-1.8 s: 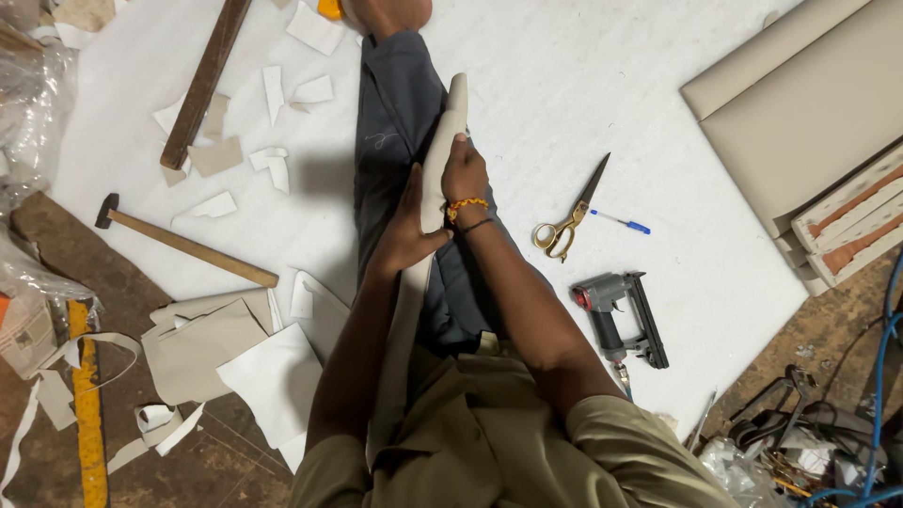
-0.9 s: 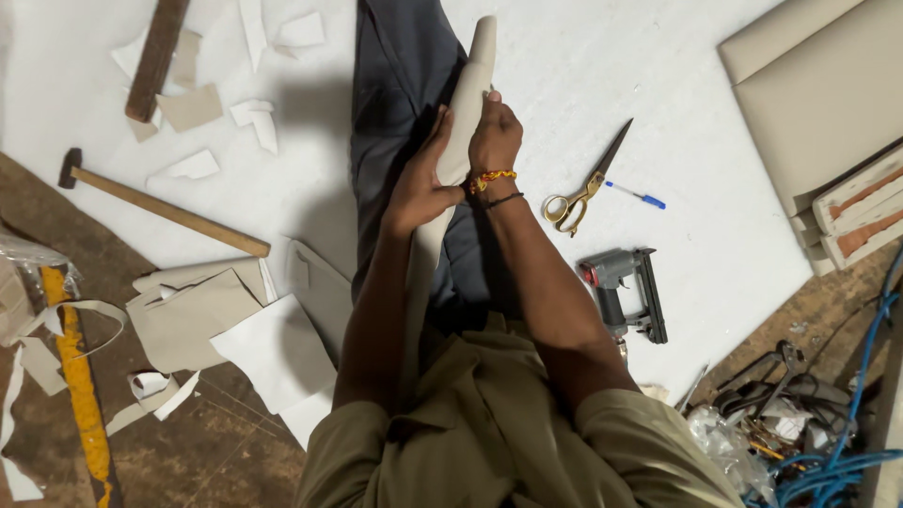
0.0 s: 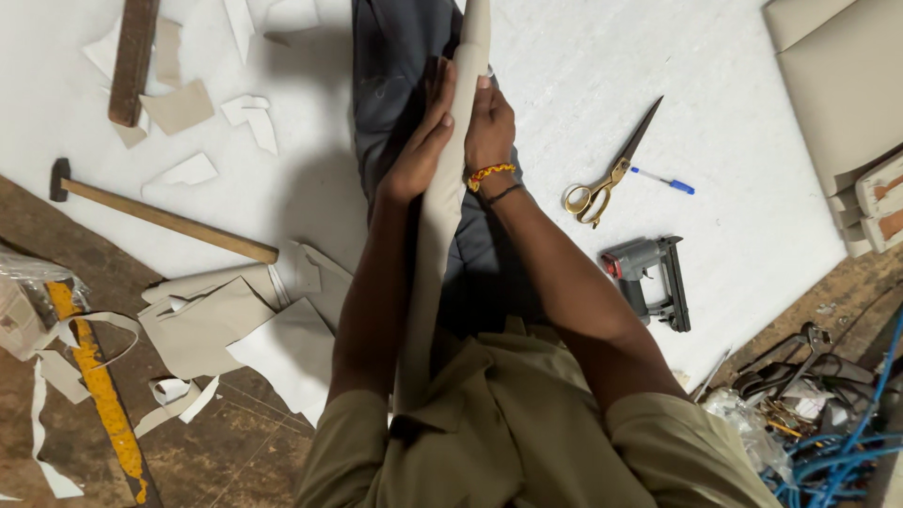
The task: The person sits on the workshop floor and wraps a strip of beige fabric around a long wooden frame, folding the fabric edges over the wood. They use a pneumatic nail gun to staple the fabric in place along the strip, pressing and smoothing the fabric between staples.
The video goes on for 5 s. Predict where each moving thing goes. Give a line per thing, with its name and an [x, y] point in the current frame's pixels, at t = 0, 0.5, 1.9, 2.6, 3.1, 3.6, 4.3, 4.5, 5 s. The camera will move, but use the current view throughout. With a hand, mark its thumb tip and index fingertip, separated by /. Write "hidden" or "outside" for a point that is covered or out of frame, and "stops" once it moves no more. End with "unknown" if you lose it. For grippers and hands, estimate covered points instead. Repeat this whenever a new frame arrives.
beige fabric-wrapped wooden strip: [446, 190] [445, 192] [438, 192] [451, 195] [454, 190] [440, 203] [428, 202] [422, 204] [437, 200]
left hand: [452, 117]/[450, 66] [438, 87]/[441, 42] [458, 202]/[426, 117] [463, 183]/[444, 101] [469, 183]/[449, 100] [466, 174]/[435, 75] [454, 155]/[445, 73] [452, 146]/[439, 69] [466, 155]/[452, 78]
right hand: [485, 77]/[467, 87] [487, 77]/[466, 88] [479, 75]/[467, 96] [491, 67]/[484, 94] [506, 66]/[497, 90] [484, 71]/[475, 95] [456, 65]/[454, 70] [446, 62]/[447, 71] [615, 261]/[638, 262]

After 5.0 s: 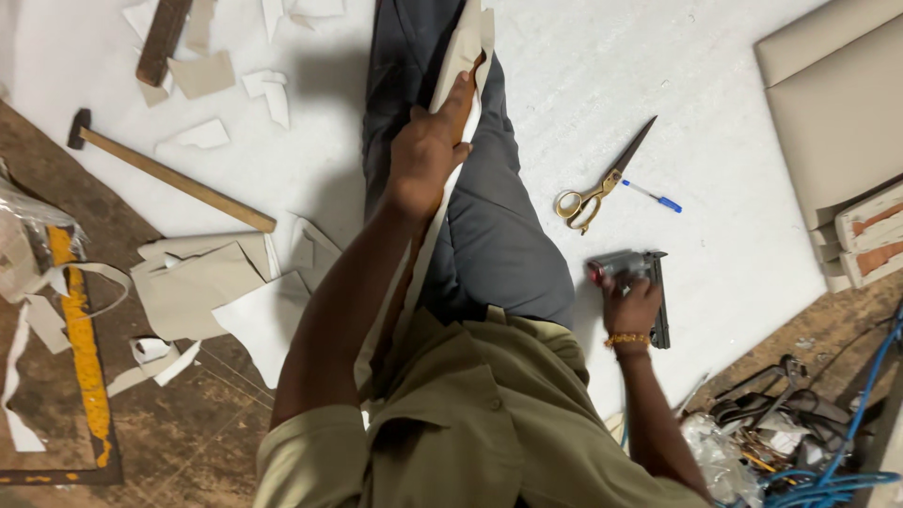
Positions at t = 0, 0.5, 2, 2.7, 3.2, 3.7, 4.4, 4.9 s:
beige fabric-wrapped wooden strip: [435, 190] [438, 191] [435, 189] [456, 169] [439, 186] [469, 185] [462, 199] [429, 185]
grey and red pneumatic staple gun: [631, 285] [645, 253] [633, 111] [658, 253] stops
left hand: [467, 151]/[460, 75] [470, 148]/[466, 74] [471, 148]/[468, 77] [505, 123]/[494, 39] [467, 178]/[439, 93] [493, 185]/[472, 98] [482, 188]/[474, 100] [452, 172]/[438, 76]
right hand: [603, 276]/[625, 279] [631, 276]/[637, 264] [626, 145]/[645, 101] [617, 232]/[630, 230] [495, 97]/[485, 99] [528, 81]/[499, 102] [530, 90]/[503, 113] [477, 76]/[461, 104]

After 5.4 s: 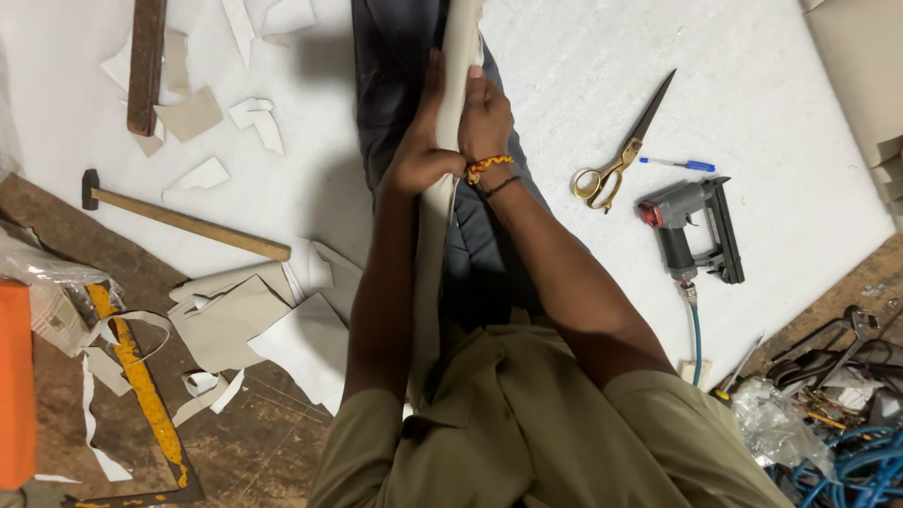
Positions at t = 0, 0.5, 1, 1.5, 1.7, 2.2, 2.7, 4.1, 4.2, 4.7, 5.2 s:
beige fabric-wrapped wooden strip: [440, 190] [439, 185] [432, 186] [434, 197] [431, 194] [440, 193] [443, 195] [446, 184] [453, 153] [465, 144] [467, 152]
grey and red pneumatic staple gun: [691, 223] [691, 223] [691, 223] [691, 223] [691, 223] [691, 214] [540, 86] [522, 98] [544, 76] [719, 223] [695, 240]
left hand: [462, 164]/[447, 60] [465, 158]/[430, 45] [456, 151]/[454, 54] [462, 157]/[447, 66] [466, 156]/[452, 68] [472, 151]/[461, 63] [473, 151]/[462, 68] [478, 147]/[462, 89] [484, 141]/[467, 76] [514, 126]/[472, 44] [480, 161]/[455, 88]
right hand: [478, 67]/[457, 87] [476, 61]/[462, 80] [463, 62]/[451, 83] [493, 77]/[486, 96] [634, 171]/[652, 181] [664, 223]/[687, 222] [557, 110]/[551, 80] [555, 110]/[550, 91] [575, 91]/[569, 64] [687, 212]/[714, 203] [640, 193]/[650, 185]

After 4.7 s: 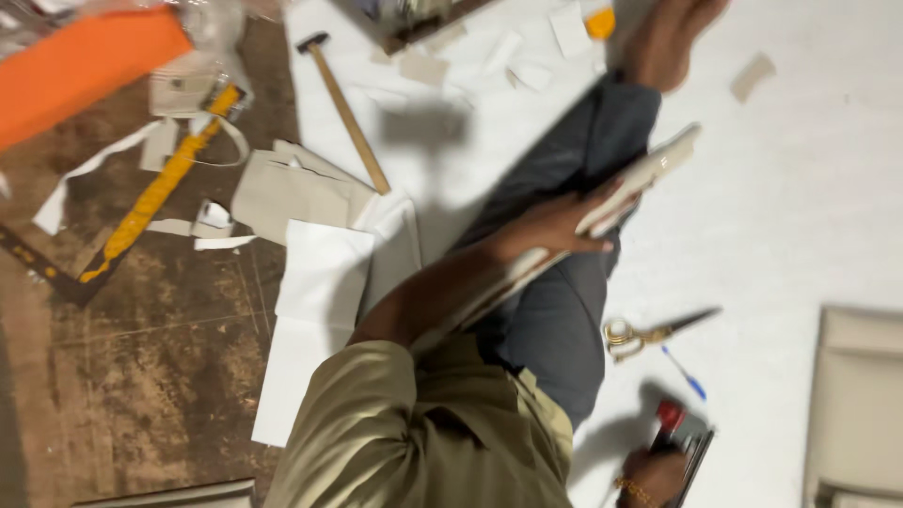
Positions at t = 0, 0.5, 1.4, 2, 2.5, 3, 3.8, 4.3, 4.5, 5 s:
beige fabric-wrapped wooden strip: [557, 237] [552, 244] [547, 258] [563, 256] [544, 247] [536, 246] [530, 249] [519, 255] [520, 256] [518, 262]
grey and red pneumatic staple gun: [674, 449] [660, 438] [653, 444] stops
left hand: [600, 254]/[616, 186] [555, 256]/[578, 201] [560, 271]/[577, 202] [561, 278]/[601, 206] [552, 262]/[579, 186] [545, 253]/[581, 183] [543, 251]/[595, 182] [547, 246]/[590, 194] [554, 241]/[597, 190] [552, 261]/[594, 196]
right hand: [650, 427]/[674, 436] [634, 378]/[643, 379] [630, 212]/[594, 225] [642, 225]/[613, 232] [612, 210]/[586, 218] [605, 206]/[578, 217] [603, 206]/[578, 213] [596, 201]/[575, 215] [602, 206]/[580, 219] [596, 442]/[627, 459]

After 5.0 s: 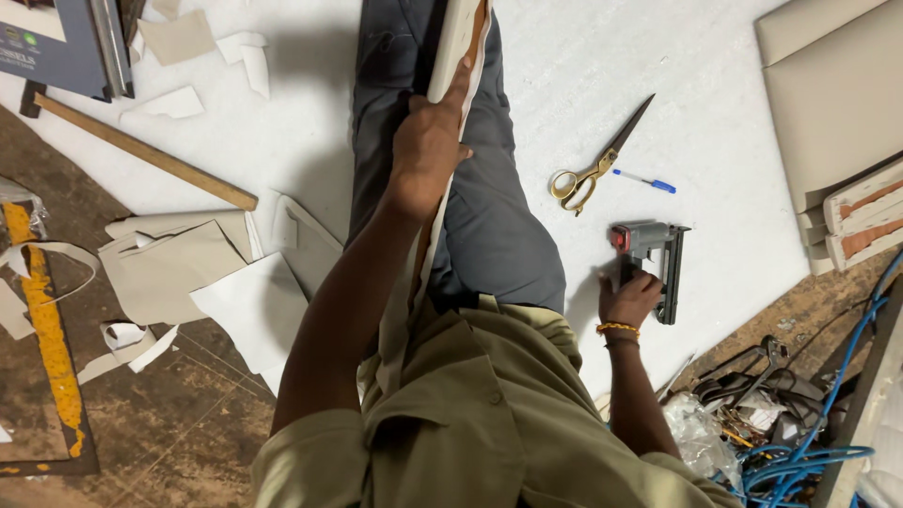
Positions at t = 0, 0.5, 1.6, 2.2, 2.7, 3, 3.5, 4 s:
beige fabric-wrapped wooden strip: [432, 183] [432, 180] [437, 167] [435, 164] [435, 162] [431, 161] [412, 136] [412, 136]
grey and red pneumatic staple gun: [649, 261] [672, 252] [550, 72] [525, 99] [636, 102] [701, 174] [736, 176] [686, 181]
left hand: [466, 155]/[462, 60] [468, 156]/[464, 62] [467, 151]/[468, 64] [470, 150]/[462, 100] [469, 150]/[469, 70] [465, 150]/[461, 63] [596, 213]/[603, 247] [569, 254]/[598, 257]
right hand: [604, 275]/[637, 273] [656, 267]/[669, 266] [565, 110]/[565, 92] [545, 133]/[541, 114] [629, 136]/[638, 107] [686, 205]/[689, 185] [710, 203]/[698, 171] [656, 199]/[643, 173]

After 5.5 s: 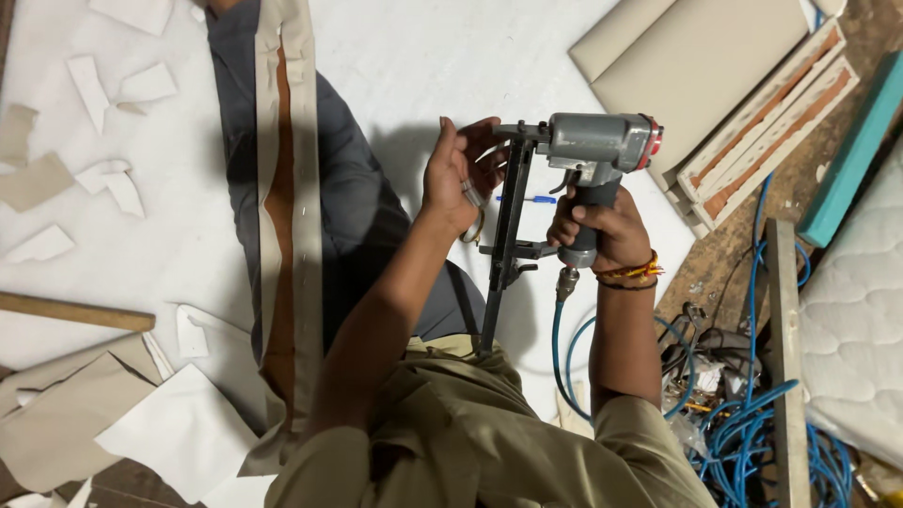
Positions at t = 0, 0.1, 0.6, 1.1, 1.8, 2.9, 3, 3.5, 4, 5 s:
grey and red pneumatic staple gun: [567, 176] [568, 177] [615, 186] [654, 224] [562, 230] [524, 251] [524, 250] [549, 271] [547, 274] [550, 261]
small strip of metal staples: [470, 193] [469, 200] [451, 215] hidden hidden [512, 321] [512, 319] [597, 282] [572, 267] hidden
left hand: [444, 113]/[498, 120] [440, 121]/[497, 128] [440, 175]/[462, 190] [444, 175]/[453, 162] [527, 330]/[516, 319] [499, 324]/[511, 307] [499, 324]/[511, 306] [531, 359]/[527, 343] [527, 365]/[518, 346] [541, 349]/[543, 325]
right hand: [579, 212]/[571, 192] [578, 211]/[570, 191] [625, 213]/[615, 198] [661, 240]/[659, 229] [583, 227]/[567, 220] [516, 329]/[514, 312] [521, 327]/[518, 314] [604, 280]/[602, 274] [568, 272]/[566, 264] [536, 339]/[548, 326]

